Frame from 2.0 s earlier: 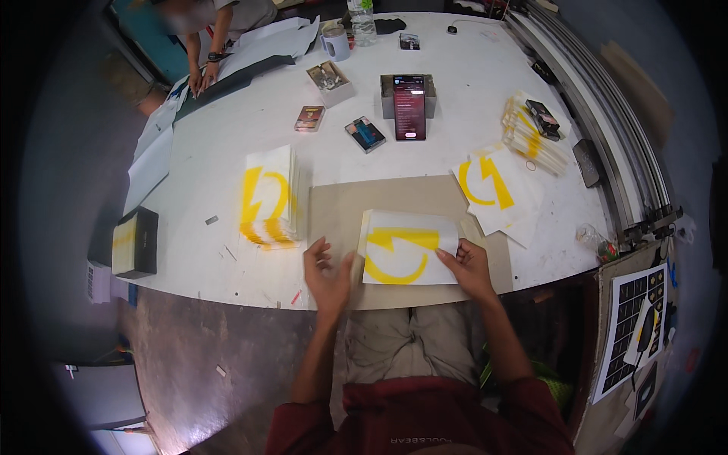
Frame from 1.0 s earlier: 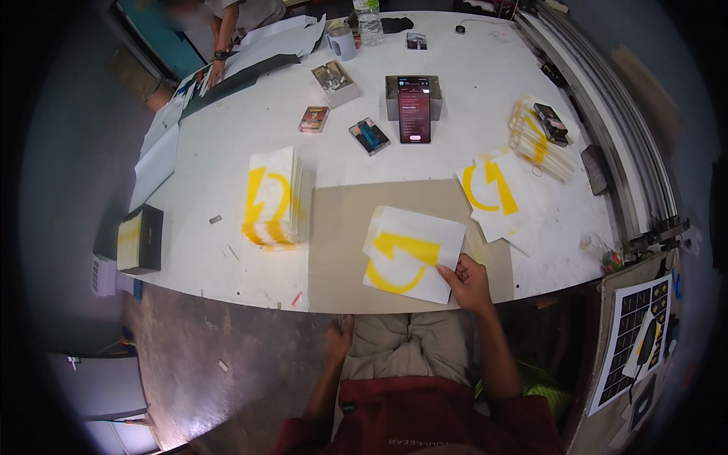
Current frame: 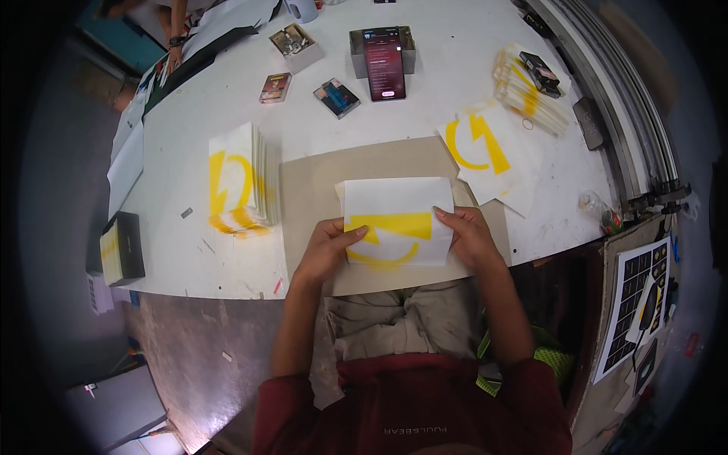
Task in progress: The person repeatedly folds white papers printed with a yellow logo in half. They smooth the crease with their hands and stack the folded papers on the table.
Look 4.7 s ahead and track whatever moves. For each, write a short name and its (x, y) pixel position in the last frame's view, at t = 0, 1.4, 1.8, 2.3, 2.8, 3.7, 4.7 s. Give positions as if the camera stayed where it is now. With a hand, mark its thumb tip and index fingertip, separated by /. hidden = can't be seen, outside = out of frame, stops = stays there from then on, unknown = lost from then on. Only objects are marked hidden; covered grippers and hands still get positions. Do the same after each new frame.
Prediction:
white paper with yellow logo: (397, 224) (390, 196) (387, 186) (381, 188) (383, 186) (384, 193) (391, 196)
left hand: (363, 229)/(373, 226) (340, 181)/(367, 180) (373, 220)/(355, 183) (401, 241)/(400, 216) (401, 243)/(399, 216) (408, 262)/(399, 225) (372, 266)/(358, 234)
right hand: (437, 210)/(425, 210) (429, 179)/(420, 168) (421, 200)/(426, 181) (426, 198)/(436, 181) (430, 233)/(428, 215) (413, 255)/(419, 230) unknown

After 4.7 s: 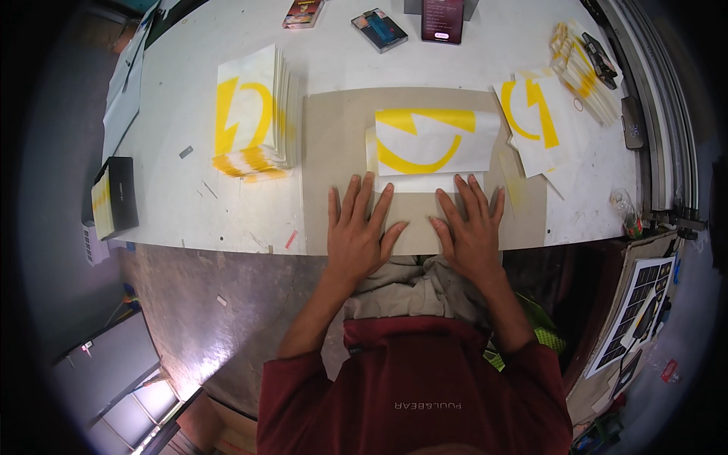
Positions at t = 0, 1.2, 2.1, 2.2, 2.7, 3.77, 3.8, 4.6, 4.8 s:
white paper with yellow logo: (432, 149) (430, 144) (421, 165) (418, 167) (420, 161) stops
left hand: (401, 224)/(389, 187) (396, 223)/(388, 185) (380, 203)/(376, 199) (382, 209)/(380, 202) (385, 203)/(392, 171) (387, 208)/(369, 113) (387, 208)/(370, 112) (429, 189)/(423, 132) (425, 197)/(413, 117)

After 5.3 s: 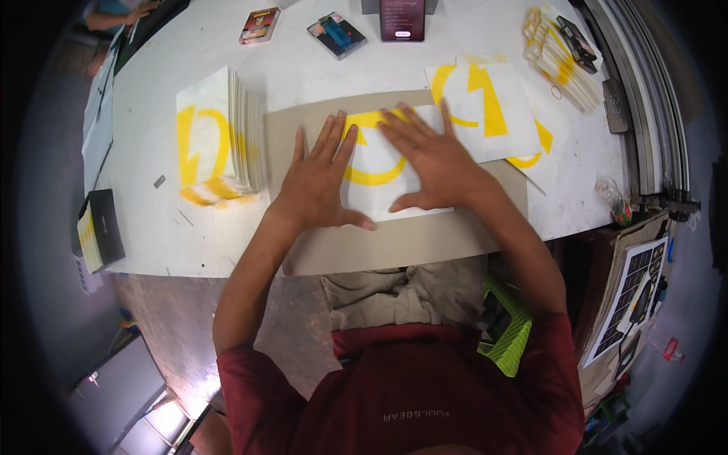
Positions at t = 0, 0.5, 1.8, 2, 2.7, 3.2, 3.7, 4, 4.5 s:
white paper with yellow logo: (389, 164) (390, 165) (385, 178) stops
left hand: (364, 229)/(350, 126) (366, 230)/(349, 123) (398, 236)/(389, 204) (398, 236)/(388, 203) (406, 236)/(389, 203) (411, 237)/(389, 203) (403, 240)/(377, 203) (397, 235)/(372, 199) (375, 240)/(353, 206)
right hand: (396, 209)/(384, 125) (388, 184)/(403, 112) (420, 221)/(417, 199) (420, 222)/(417, 200) (420, 223)/(419, 201) (422, 222)/(420, 200) (424, 222)/(421, 202) (424, 220)/(420, 202) (428, 216)/(435, 188)

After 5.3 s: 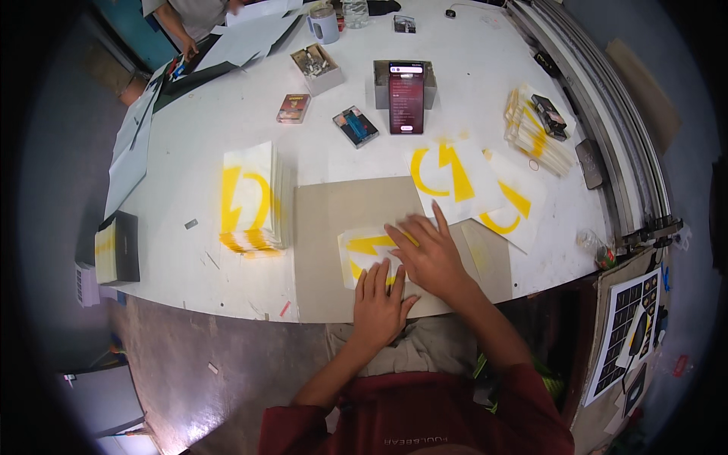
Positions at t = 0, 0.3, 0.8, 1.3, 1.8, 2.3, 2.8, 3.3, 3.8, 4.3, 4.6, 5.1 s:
translucent yellowish plastic scraper: (478, 251) (478, 251) (478, 251) (478, 254) (478, 257) (471, 250) (480, 266) (403, 235) (429, 232) (398, 263) (396, 312) (386, 283)
left hand: (413, 294)/(403, 268) (399, 283)/(400, 266) (399, 280)/(376, 230) (398, 280)/(366, 229) (399, 295)/(362, 253) (398, 288)/(363, 238) (400, 276)/(359, 235) unknown
right hand: (402, 255)/(397, 236) (396, 228)/(395, 227) (382, 255)/(390, 225) (418, 264)/(433, 227) (473, 284)/(496, 266) (475, 276)/(490, 263) (474, 271)/(487, 264) (409, 250)/(408, 232) (441, 244)/(439, 233) (400, 288)/(396, 279) (414, 326)/(407, 321) (408, 284)/(402, 276)

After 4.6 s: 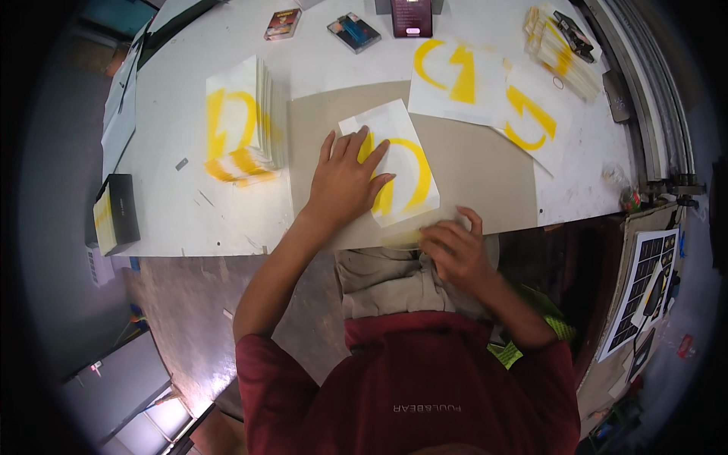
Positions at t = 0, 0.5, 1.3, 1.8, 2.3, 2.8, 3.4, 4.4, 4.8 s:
white paper with yellow logo: (390, 163) (383, 159) (382, 156) (382, 155) (403, 198) (256, 95) (231, 107) stops
white paper with yellow logo: (453, 77) (453, 77) (453, 77) (453, 77) (453, 77) (453, 77) (455, 74) (385, 166) (395, 186)
translucent yellowish plastic scraper: (407, 235) (396, 201) (409, 232) (471, 193) (492, 171) stops
left hand: (390, 178)/(387, 145) (395, 193)/(401, 153) (395, 193)/(398, 153) (386, 182)/(387, 149) (419, 253)/(417, 243) (232, 122)/(205, 105) (245, 158)/(232, 143) (398, 230)/(383, 203) (361, 196)/(328, 174)
right hand: (428, 253)/(420, 247) (421, 204)/(414, 194) (417, 237)/(419, 224) (475, 196)/(481, 180) (446, 206)/(443, 199) (449, 212)/(452, 196) (468, 131)/(475, 113) (456, 176)/(473, 161) (428, 213)/(447, 193)

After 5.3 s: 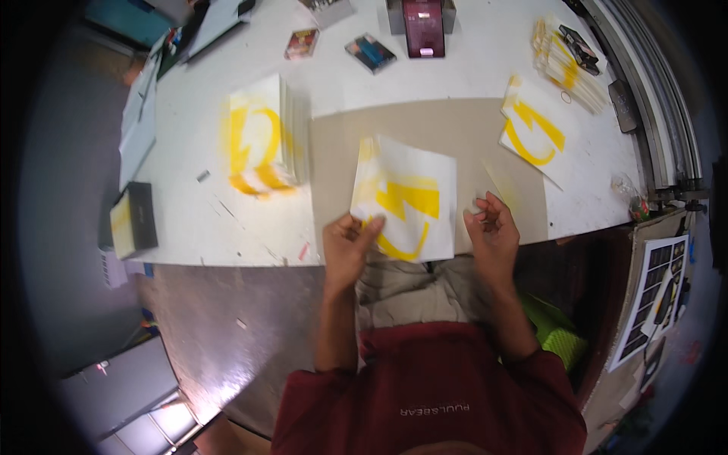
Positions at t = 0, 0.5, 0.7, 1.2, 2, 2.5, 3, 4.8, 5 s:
white paper with yellow logo: (407, 202) (392, 232) (406, 233) (545, 141) (536, 135) stops
white paper with yellow logo: hidden (337, 208) (335, 205) (406, 219) (418, 232) (436, 239) (424, 242) (424, 226) (426, 230)
left hand: (380, 220)/(381, 211) (374, 264)/(376, 209) (368, 245)/(366, 210) (361, 211)/(371, 205) (351, 218)/(371, 211) (369, 220)/(390, 216) (366, 246)/(379, 225) (399, 248)/(400, 225) (398, 244)/(397, 222)
right hand: (463, 218)/(481, 194) (430, 228)/(428, 203) (451, 219)/(453, 200) (576, 144)/(584, 147) (474, 218)/(475, 216) (490, 234)/(495, 228) (476, 243)/(474, 238) (455, 262)/(449, 243) (456, 271)/(447, 236)

